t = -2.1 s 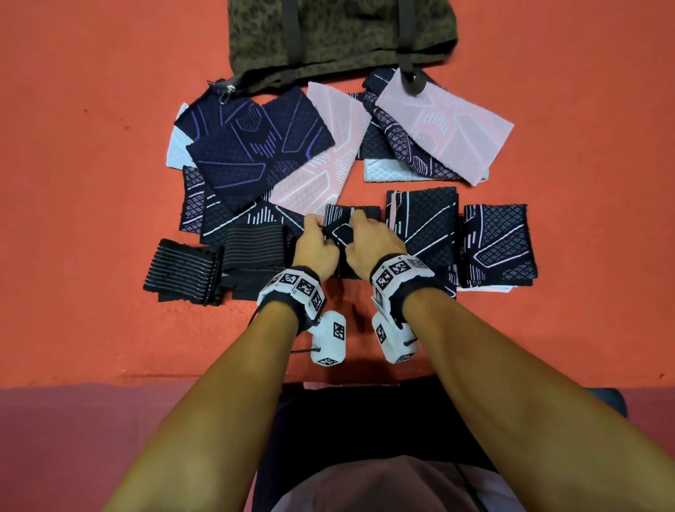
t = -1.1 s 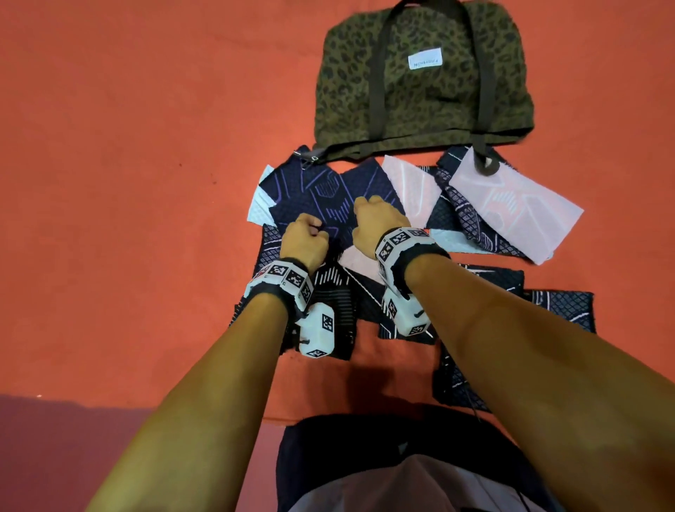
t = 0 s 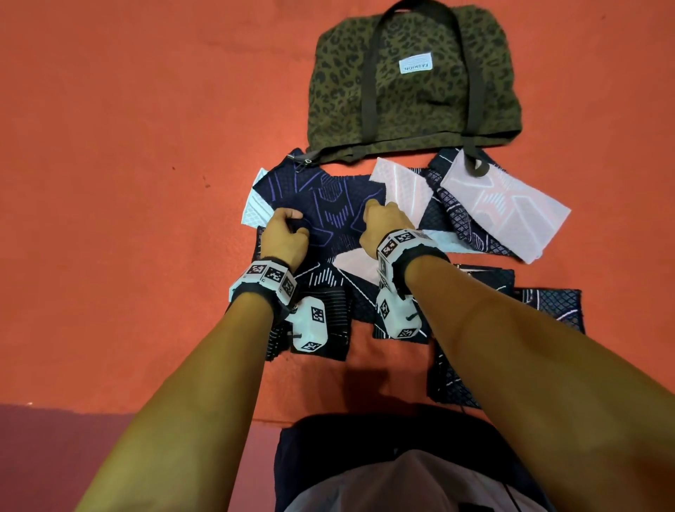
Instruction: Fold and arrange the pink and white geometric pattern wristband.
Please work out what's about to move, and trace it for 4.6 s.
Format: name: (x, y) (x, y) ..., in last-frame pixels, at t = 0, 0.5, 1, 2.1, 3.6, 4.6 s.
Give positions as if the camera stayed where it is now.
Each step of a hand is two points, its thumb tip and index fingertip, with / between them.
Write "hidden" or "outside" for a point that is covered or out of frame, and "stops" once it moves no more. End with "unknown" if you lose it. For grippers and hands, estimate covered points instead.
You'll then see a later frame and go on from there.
navy sleeve with purple pattern: (335, 214) (378, 265) (387, 317) (385, 328) (395, 331) (384, 291)
left hand: (300, 229)/(300, 216) (343, 269)/(350, 252) (354, 326)/(364, 309) (387, 353)/(389, 325) (382, 345)/(382, 333) (378, 313)/(372, 298)
right hand: (371, 234)/(372, 213) (410, 289)/(412, 277) (426, 358)/(422, 342) (410, 348)/(406, 330) (441, 360)/(444, 366) (420, 309)/(424, 303)

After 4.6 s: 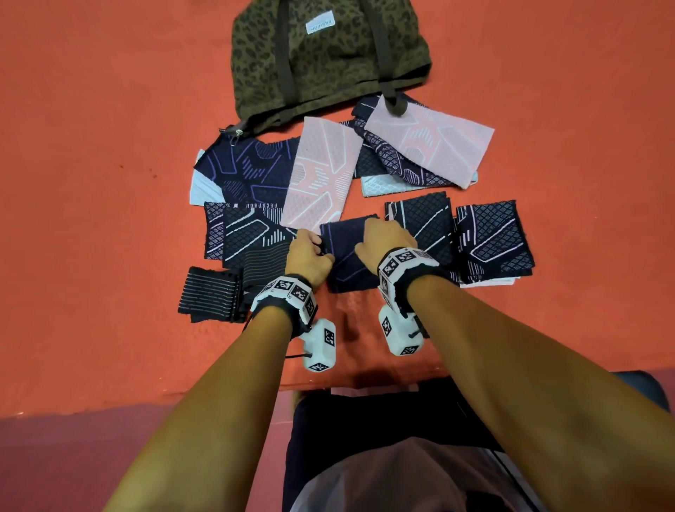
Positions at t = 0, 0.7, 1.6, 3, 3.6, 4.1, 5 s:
navy sleeve with purple pattern: (350, 253) (347, 262) (345, 282) stops
pink and white patterned wristband: (322, 175) (322, 175) (323, 172) (321, 245) (328, 241) (341, 232) (364, 253)
left hand: (330, 259)/(322, 246) (328, 238)/(330, 229) (299, 181)/(294, 171) (315, 273)/(321, 279) (296, 244)/(282, 233) (322, 233)/(327, 227) (344, 250)/(342, 237)
right hand: (364, 243)/(370, 239) (350, 235)/(351, 226) (340, 188)/(345, 183) (339, 247)/(337, 232) (340, 264)/(343, 229) (338, 255)/(336, 247) (384, 253)/(391, 258)

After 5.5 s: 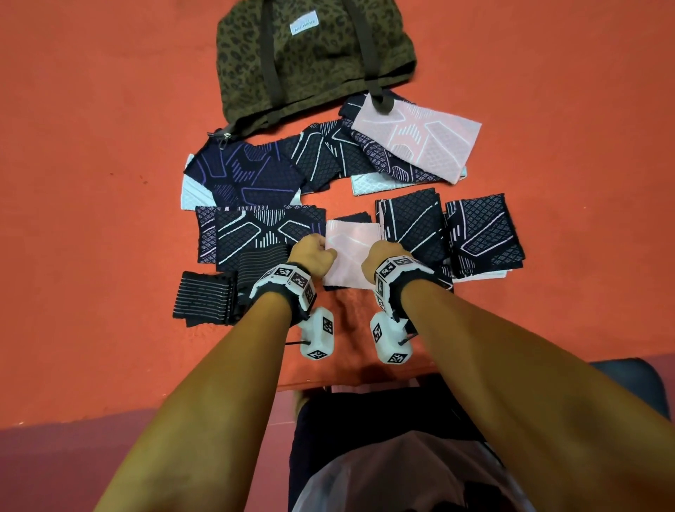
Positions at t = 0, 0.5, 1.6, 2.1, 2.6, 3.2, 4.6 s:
pink and white patterned wristband: (351, 253) (341, 243) (354, 216) (354, 216) (354, 216) (354, 216) hidden
black sleeve with white lines: (266, 228) (266, 228) (255, 228) (260, 230) (263, 223) (266, 201) (339, 230)
left hand: (332, 253)/(331, 251) (323, 256)/(315, 246) (232, 231)/(223, 222) (230, 224)/(226, 222) (235, 201)/(228, 199) (248, 220)/(216, 202) (311, 227)/(304, 231)
right hand: (374, 263)/(377, 265) (372, 241)/(375, 234) (262, 219)/(260, 205) (271, 221)/(271, 196) (271, 215)/(270, 200) (279, 199)/(280, 200) (325, 265)/(331, 263)

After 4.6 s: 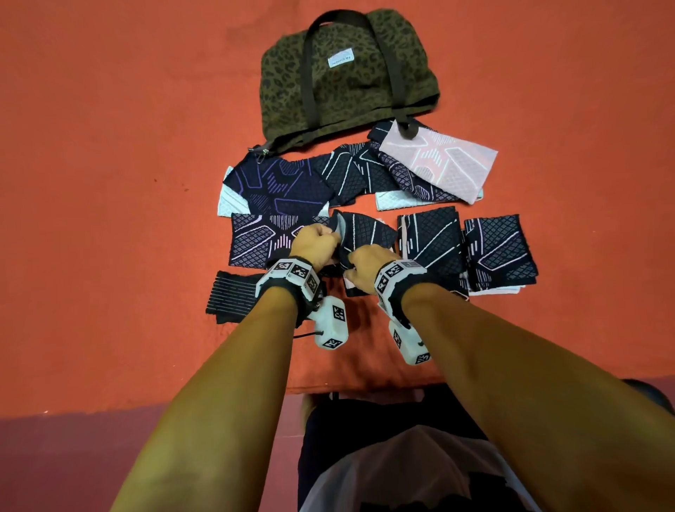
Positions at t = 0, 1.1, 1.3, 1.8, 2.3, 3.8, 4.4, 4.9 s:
black sleeve with white lines: (364, 241) (365, 251) (352, 255) (363, 256) (368, 254) (359, 255) stops
black sleeve with pink lattice pattern: (276, 239) (276, 239) (276, 239) (276, 239) (276, 239) (276, 239) (297, 252) (298, 251)
left hand: (340, 236)/(333, 239) (339, 234)/(345, 209) (330, 235)/(347, 216) (356, 245)/(354, 247) (368, 254)/(370, 244) (304, 241)/(312, 233) (253, 235)/(247, 227) (250, 230)/(238, 217)
right hand: (351, 272)/(356, 271) (390, 256)/(393, 255) (363, 255)/(361, 255) (369, 245)/(371, 257) (380, 249)/(382, 253) (329, 233)/(326, 229) (289, 226)/(287, 209) (290, 215)/(285, 210)

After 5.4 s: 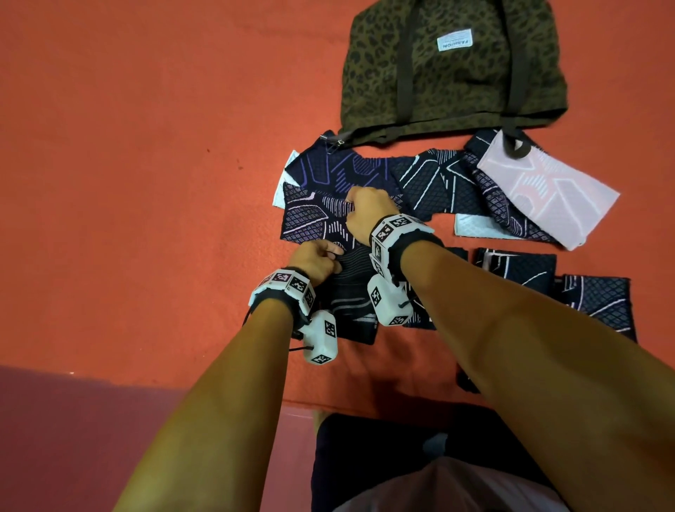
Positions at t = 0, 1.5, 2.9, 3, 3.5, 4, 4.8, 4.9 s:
black sleeve with pink lattice pattern: (334, 220) (388, 236) (391, 358) (389, 361) (395, 361) (422, 373) stops
left hand: (334, 272)/(343, 257) (381, 245)/(392, 231) (363, 353)/(361, 342) (366, 354)/(361, 348) (384, 357)/(385, 354) (428, 365)/(424, 376) (403, 351)/(390, 341) (405, 353)/(395, 346)
right hand: (358, 212)/(351, 201) (412, 251)/(399, 243) (402, 374)/(399, 366) (399, 368)/(393, 358) (395, 356)/(400, 347) (433, 337)/(426, 356) (454, 365)/(460, 348) (452, 367)/(463, 336)

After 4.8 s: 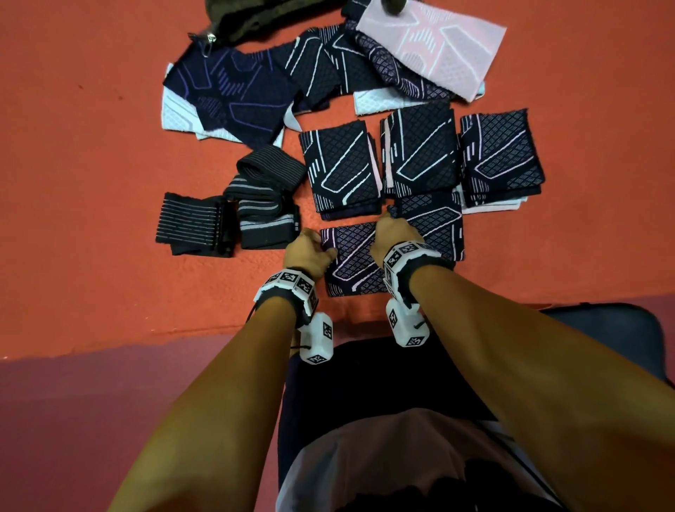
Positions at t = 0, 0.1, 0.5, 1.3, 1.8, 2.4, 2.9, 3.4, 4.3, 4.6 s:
black sleeve with pink lattice pattern: (354, 260) (355, 260) (359, 259) (337, 166) (332, 170) (345, 170) stops
pink and white patterned wristband: (430, 45) (430, 45) (430, 45) (430, 45) (430, 45) (430, 45) (430, 45) (431, 38) (379, 58) (343, 85)
left hand: (335, 248)/(321, 243) (337, 249)/(325, 245) (340, 258)/(343, 238) (318, 167)/(305, 155) (313, 169)/(302, 152) (314, 122)/(314, 115) (370, 67)/(370, 57) (381, 43)/(374, 41) (328, 76)/(339, 85) (297, 127)/(306, 131)
right hand: (382, 244)/(387, 229) (380, 247)/(388, 216) (379, 238)/(382, 223) (355, 126)/(365, 124) (336, 156)/(334, 150) (365, 116)/(365, 117) (408, 71)/(407, 71) (425, 73)/(418, 63) (370, 98)/(369, 69) (337, 110)/(337, 107)

